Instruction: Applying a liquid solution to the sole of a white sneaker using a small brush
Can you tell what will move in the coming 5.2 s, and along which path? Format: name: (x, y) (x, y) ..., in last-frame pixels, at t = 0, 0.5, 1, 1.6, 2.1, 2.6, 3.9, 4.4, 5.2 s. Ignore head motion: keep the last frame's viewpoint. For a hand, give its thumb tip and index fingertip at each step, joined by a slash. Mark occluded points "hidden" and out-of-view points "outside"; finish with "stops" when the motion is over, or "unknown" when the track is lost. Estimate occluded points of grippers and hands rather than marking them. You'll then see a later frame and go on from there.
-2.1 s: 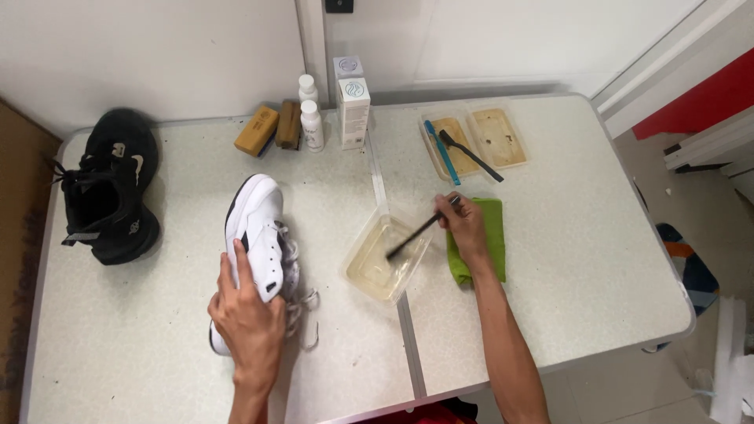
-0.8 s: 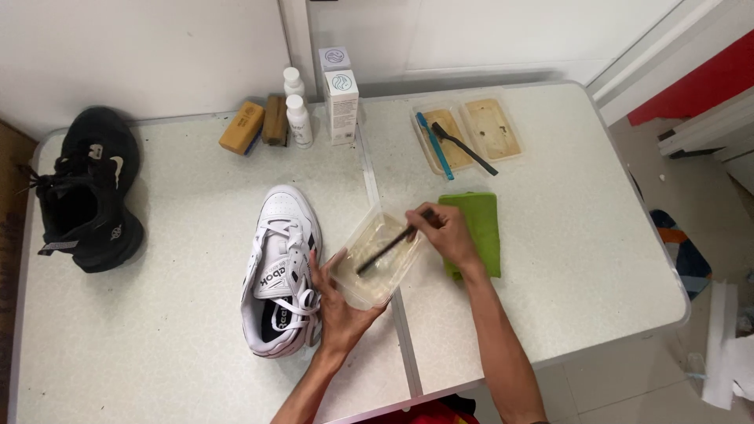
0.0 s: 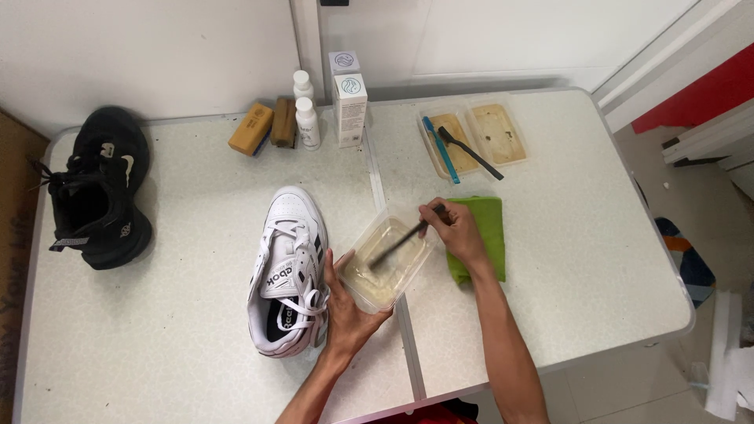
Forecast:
small black brush: (405, 238) (418, 222) (439, 224) (436, 227) (408, 245) (419, 239) (406, 254) (389, 254) (433, 239)
right hand: (419, 210)/(420, 222) (439, 198)/(436, 210) (458, 193)/(457, 210) (450, 211)/(449, 217) (421, 219)/(422, 229) (437, 200)/(436, 215) (415, 220)/(415, 238) (403, 228)/(403, 243) (453, 202)/(449, 221)

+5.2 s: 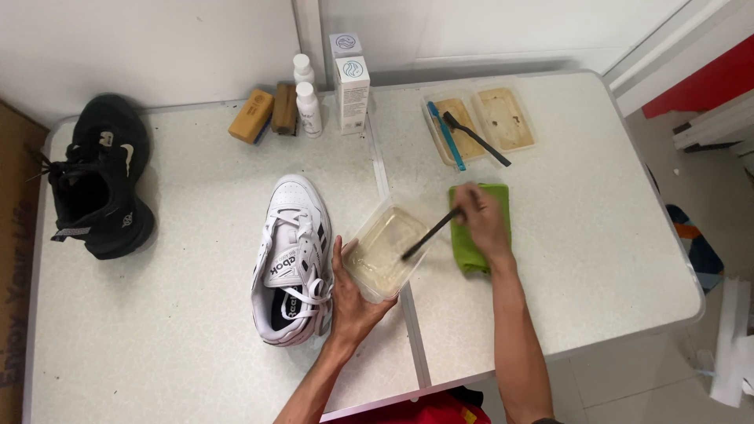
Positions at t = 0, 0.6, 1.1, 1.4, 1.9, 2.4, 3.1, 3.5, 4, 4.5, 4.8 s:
small black brush: (437, 227) (409, 242) (408, 230) (425, 214) (406, 230) (446, 227) (446, 230) (420, 218) (405, 241) (413, 247) (436, 211)
right hand: (458, 190)/(454, 210) (431, 216)/(429, 216) (438, 204)/(426, 220) (457, 190)/(441, 204) (430, 205)/(420, 217) (471, 190)/(457, 210) (474, 192)/(459, 215) (457, 191)/(441, 206) (423, 206)/(418, 225) (426, 206)/(423, 229) (473, 184)/(457, 201)

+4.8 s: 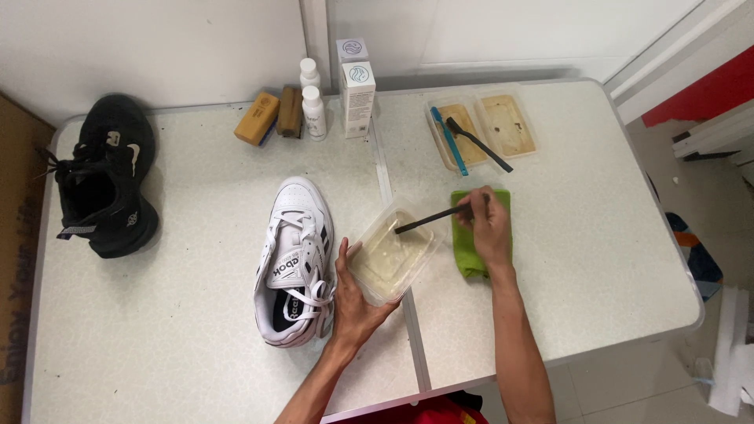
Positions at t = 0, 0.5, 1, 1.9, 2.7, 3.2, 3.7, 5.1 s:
small black brush: (438, 216) (427, 233) (422, 243) (423, 229) (423, 239) (414, 242) (415, 231) (454, 205)
right hand: (476, 189)/(459, 205) (456, 201)/(445, 218) (444, 209)/(439, 225) (444, 205)/(436, 219) (436, 212)/(433, 225) (429, 221)/(429, 231) (429, 210)/(427, 220) (492, 189)/(482, 198)

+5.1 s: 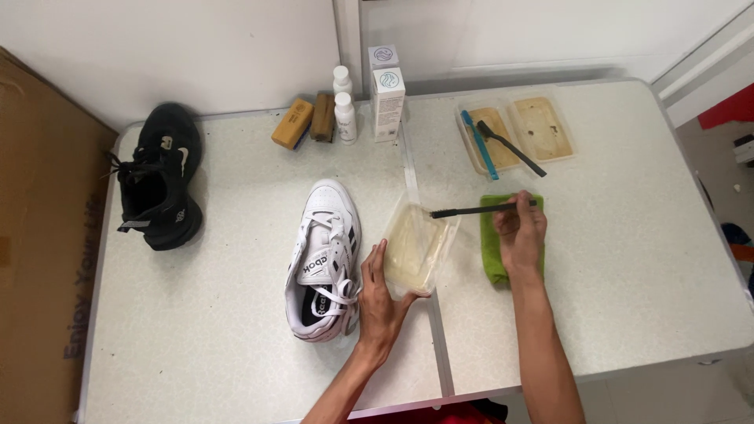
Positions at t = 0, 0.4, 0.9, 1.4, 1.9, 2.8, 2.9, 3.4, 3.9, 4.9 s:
white Reebok sneaker: (323, 260) (323, 260) (323, 260) (323, 260) (323, 260) (323, 260) (323, 260) (329, 261) (385, 279) (380, 249)
clear plastic tub of solution: (418, 247) (427, 210) (431, 167) (432, 162) (433, 156) stops
small black brush: (483, 208) (482, 203) (471, 186) (464, 183) (462, 183) (464, 183) (460, 187) (469, 183) (466, 202) (371, 267)
left hand: (425, 289)/(380, 241) (444, 256)/(388, 200) (462, 208)/(405, 165) (418, 214)/(403, 175) (434, 249)/(435, 227) (444, 292)/(454, 282) (382, 286)/(382, 281) (313, 262)/(308, 248) (368, 264)/(371, 282) (368, 259)/(366, 235)
right hand: (523, 193)/(512, 203) (521, 191)/(509, 200) (512, 193)/(502, 201) (493, 204)/(499, 205) (489, 203)/(494, 205) (489, 208)/(501, 212) (487, 211)/(495, 211) (482, 209)/(486, 203) (470, 217)/(457, 218) (379, 299)/(393, 292)

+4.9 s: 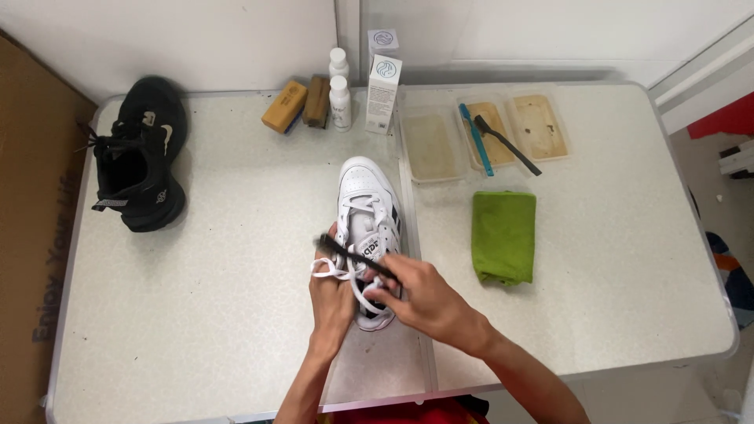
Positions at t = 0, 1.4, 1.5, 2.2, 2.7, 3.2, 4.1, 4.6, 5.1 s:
white Reebok sneaker: (369, 241) (362, 246) (362, 246) (362, 246) (362, 246) (362, 247) (386, 274) (386, 295) (371, 313)
small black brush: (359, 259) (390, 256) (398, 249) (421, 236) (429, 230) (431, 214) (415, 224) (400, 242) (415, 244)
left hand: (356, 251)/(355, 227) (373, 296)/(379, 277) (371, 294)/(374, 274) (363, 289)/(369, 278) (339, 245)/(325, 230) (339, 245)/(333, 225) (374, 225)/(376, 220) (347, 240)/(397, 239) (338, 255)/(372, 252)
right hand: (365, 293)/(380, 287) (379, 297)/(377, 285) (384, 293)/(380, 271) (397, 268)/(403, 262) (407, 263)/(434, 271) (411, 236)/(430, 250) (373, 279)/(399, 235) (418, 262)/(414, 278) (436, 242)/(406, 233)

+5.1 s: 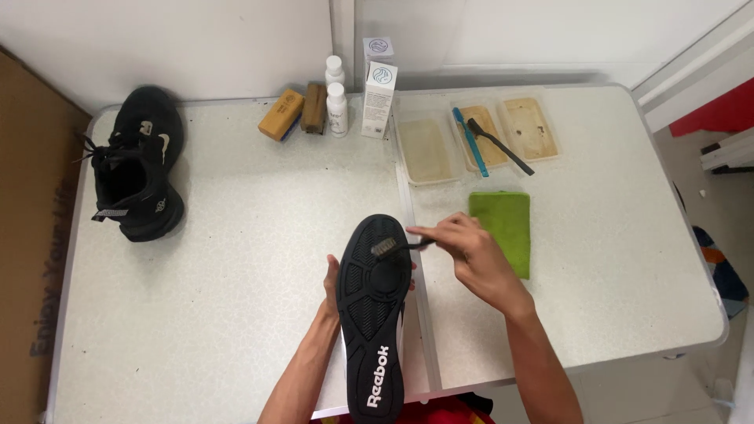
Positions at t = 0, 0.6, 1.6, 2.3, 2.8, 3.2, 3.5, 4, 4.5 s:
white Reebok sneaker: (373, 316) (381, 316) (378, 334) (365, 335) (370, 337) (377, 336) stops
small black brush: (418, 245) (412, 224) (430, 224) (462, 165) (472, 171) (443, 239) (432, 233) (432, 212) (432, 199)
left hand: (339, 260)/(373, 255) (297, 295)/(330, 277) (342, 281)/(378, 233) (340, 314)/(387, 227) (339, 310)/(381, 226) (346, 310)/(384, 230) stops
right hand: (439, 243)/(410, 235) (387, 238)/(381, 234) (389, 248)/(415, 261) (454, 166)/(445, 156) (437, 169)/(441, 168) (386, 241)/(425, 267) (389, 227)/(411, 264) (401, 200)/(409, 237) (401, 189)/(415, 226)

